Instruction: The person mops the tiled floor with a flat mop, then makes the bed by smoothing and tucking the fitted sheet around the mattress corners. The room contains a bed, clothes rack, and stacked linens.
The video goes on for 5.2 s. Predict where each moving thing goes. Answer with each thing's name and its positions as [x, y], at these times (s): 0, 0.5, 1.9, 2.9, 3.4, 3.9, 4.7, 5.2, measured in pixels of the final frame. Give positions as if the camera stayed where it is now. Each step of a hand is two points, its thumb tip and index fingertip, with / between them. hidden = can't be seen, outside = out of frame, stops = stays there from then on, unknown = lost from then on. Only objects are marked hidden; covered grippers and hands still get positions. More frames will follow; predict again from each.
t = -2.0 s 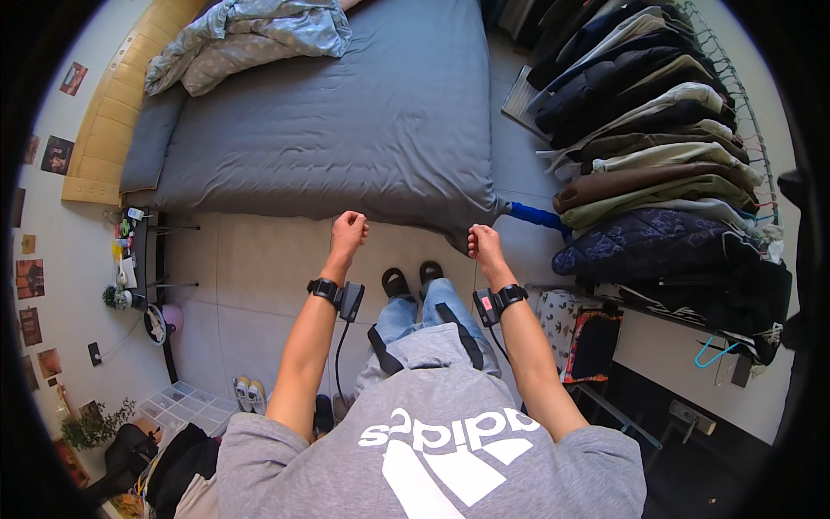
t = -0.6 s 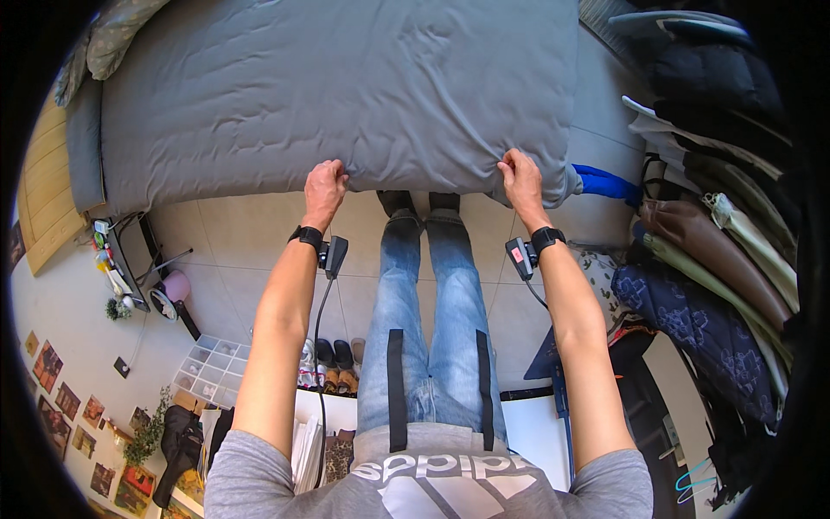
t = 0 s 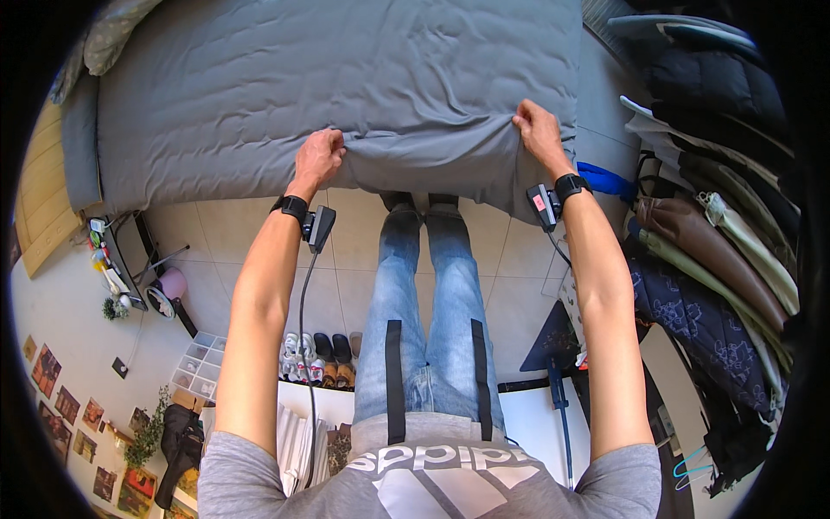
grey bed sheet: [350, 88] [349, 83] [354, 87] [363, 74] [394, 70] [448, 60] [335, 73] [312, 91]
left hand: [340, 150]/[334, 147] [338, 179]/[333, 177] [310, 115]/[302, 116] [366, 144]/[356, 125] [421, 122]/[412, 123] [416, 94]/[404, 95] [350, 162]/[337, 142] [281, 174]/[278, 166]
right hand: [516, 120]/[522, 118] [517, 169]/[523, 166] [554, 106]/[559, 105] [531, 142]/[539, 137] [552, 161]/[556, 162] [661, 160]/[660, 160] [545, 127]/[559, 112] [386, 166]/[381, 144]

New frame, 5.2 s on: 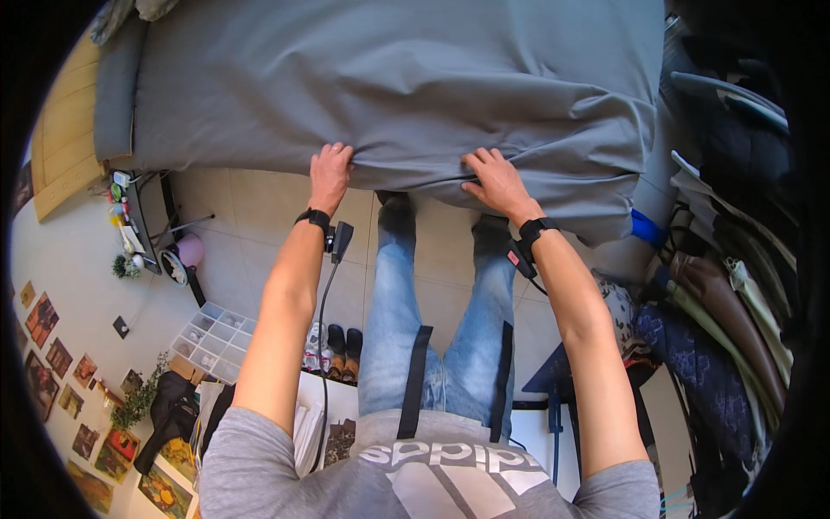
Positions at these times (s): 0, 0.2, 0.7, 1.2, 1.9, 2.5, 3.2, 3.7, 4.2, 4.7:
grey bed sheet: [402, 88] [383, 88] [353, 71] [352, 40] [279, 59] [271, 58] [277, 49] [248, 59] [236, 66] [239, 62]
left hand: [350, 166]/[349, 157] [354, 160]/[347, 157] [362, 102]/[357, 97] [299, 162]/[287, 153] [236, 125]/[222, 117] [225, 119]/[223, 118] [202, 139]/[189, 141] [168, 127]/[157, 137] [161, 124]/[163, 130] [160, 114]/[162, 126]
right hand: [468, 183]/[468, 160] [451, 179]/[458, 165] [479, 123]/[478, 121] [406, 148]/[412, 139] [303, 112]/[327, 121] [298, 104]/[308, 114] [259, 144]/[275, 141] [216, 135]/[232, 140] [225, 128]/[234, 138] [221, 130]/[227, 140]

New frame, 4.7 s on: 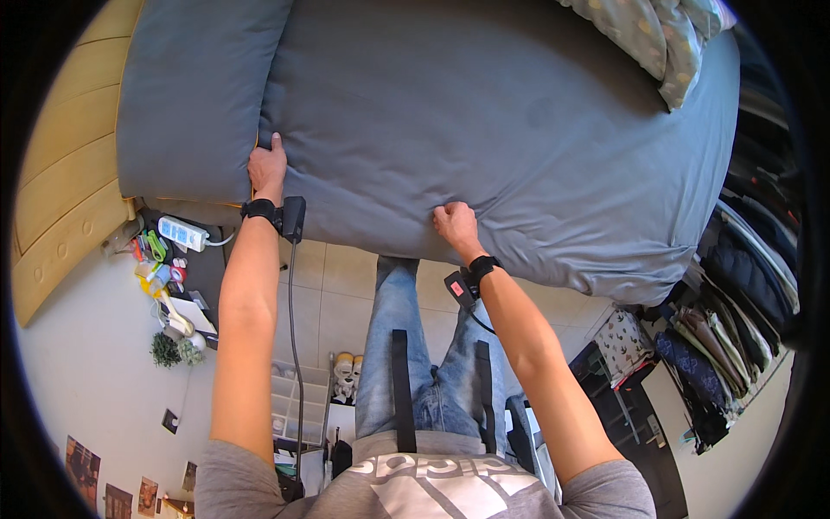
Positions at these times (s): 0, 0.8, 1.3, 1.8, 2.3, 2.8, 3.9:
grey bed sheet: [493, 136] [488, 141] [491, 139] [489, 142] [491, 130] [491, 147] [612, 208]
left hand: [276, 135]/[268, 154] [272, 145]/[266, 159] [270, 146]/[267, 155] [272, 138]/[247, 142] [266, 136]/[263, 141] [256, 128]/[251, 133] [567, 274]/[582, 257]
right hand: [439, 209]/[440, 221] [443, 208]/[457, 218] [444, 214]/[445, 219] [380, 194]/[387, 193] [403, 226]/[408, 224] [419, 209]/[424, 183] [603, 286]/[617, 274]

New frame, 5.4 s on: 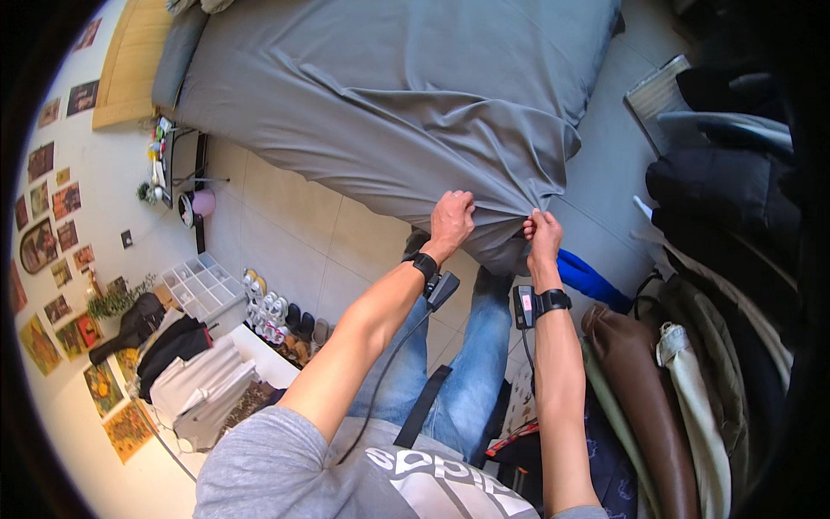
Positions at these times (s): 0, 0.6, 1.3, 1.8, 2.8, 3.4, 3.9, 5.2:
grey bed sheet: [415, 97] [447, 86] [417, 84] [370, 98] [413, 105] [368, 80] [426, 76] [418, 85]
left hand: [470, 208]/[468, 207] [478, 211]/[473, 209] [503, 244]/[502, 245] [505, 255]/[514, 256] [491, 306]/[494, 301] [516, 274]/[516, 275] [515, 256]/[493, 227] [513, 266]/[503, 239]
right hand: [536, 207]/[533, 217] [556, 198]/[557, 207] [540, 234]/[544, 236] [540, 280]/[547, 282] [503, 277]/[502, 280] [531, 244]/[540, 245] [550, 238]/[555, 239] [621, 117]/[622, 100]

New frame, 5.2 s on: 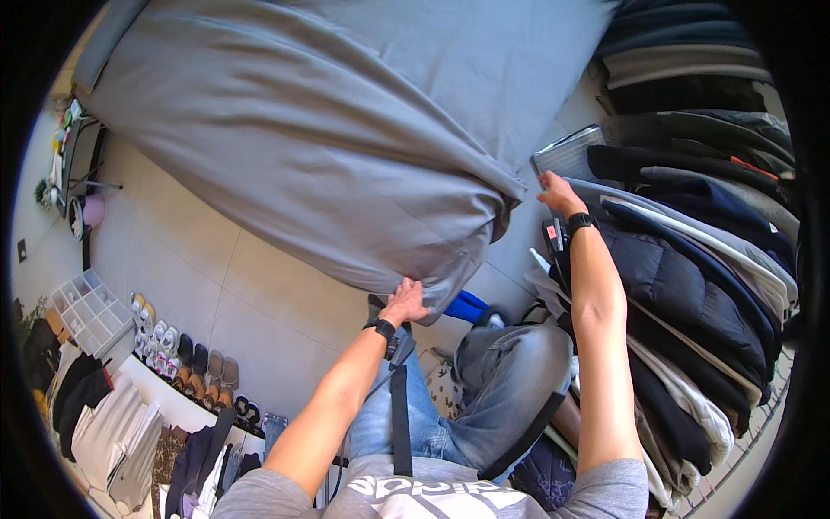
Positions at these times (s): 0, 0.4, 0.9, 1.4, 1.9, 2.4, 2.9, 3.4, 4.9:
grey bed sheet: [357, 130] [365, 108] [415, 89] [434, 79] [432, 60] [443, 48] [464, 43] [470, 30] [491, 26]
left hand: [429, 312]/[417, 287] [439, 279]/[427, 267] [507, 184]/[496, 186] [523, 169]/[506, 159] [533, 141]/[523, 132] [550, 99]/[546, 92] [559, 91]/[547, 86] [552, 90]/[547, 88] [575, 49]/[568, 45]
right hand: [538, 193]/[541, 178] [537, 171]/[539, 173] [506, 157]/[507, 163] [538, 150]/[537, 154] [593, 96]/[590, 101] [562, 108]/[563, 113] [557, 82]/[558, 91] [562, 86]/[564, 93] [583, 46]/[578, 46]

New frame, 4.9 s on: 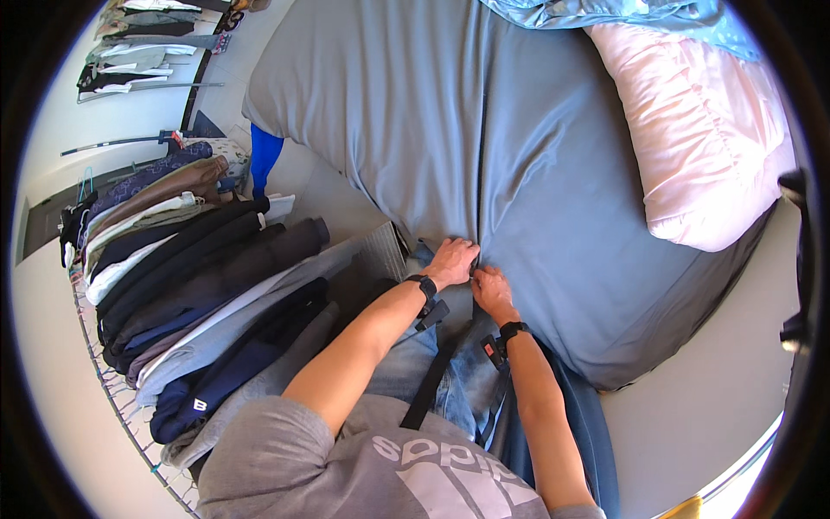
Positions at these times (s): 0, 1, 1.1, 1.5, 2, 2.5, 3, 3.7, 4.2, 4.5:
grey bed sheet: [486, 162] [497, 163] [497, 167] [503, 168] [480, 158] [473, 159] [481, 158] [530, 204] [547, 224] [549, 228]
left hand: [467, 266]/[471, 258] [465, 254]/[449, 248] [462, 258]/[452, 253] [506, 290]/[505, 282] [459, 251]/[459, 255] [471, 280]/[471, 286] [462, 283]/[460, 285] [511, 299]/[498, 293] [486, 278]/[478, 277] [473, 273]/[465, 273]
right hand: [476, 283]/[478, 277] [489, 268]/[477, 247] [490, 273]/[478, 252] [505, 289]/[496, 267] [486, 291]/[479, 289] [488, 297]/[480, 295] [495, 298]/[481, 286] [550, 318]/[565, 312] [589, 333]/[601, 334] [601, 359]/[605, 367]

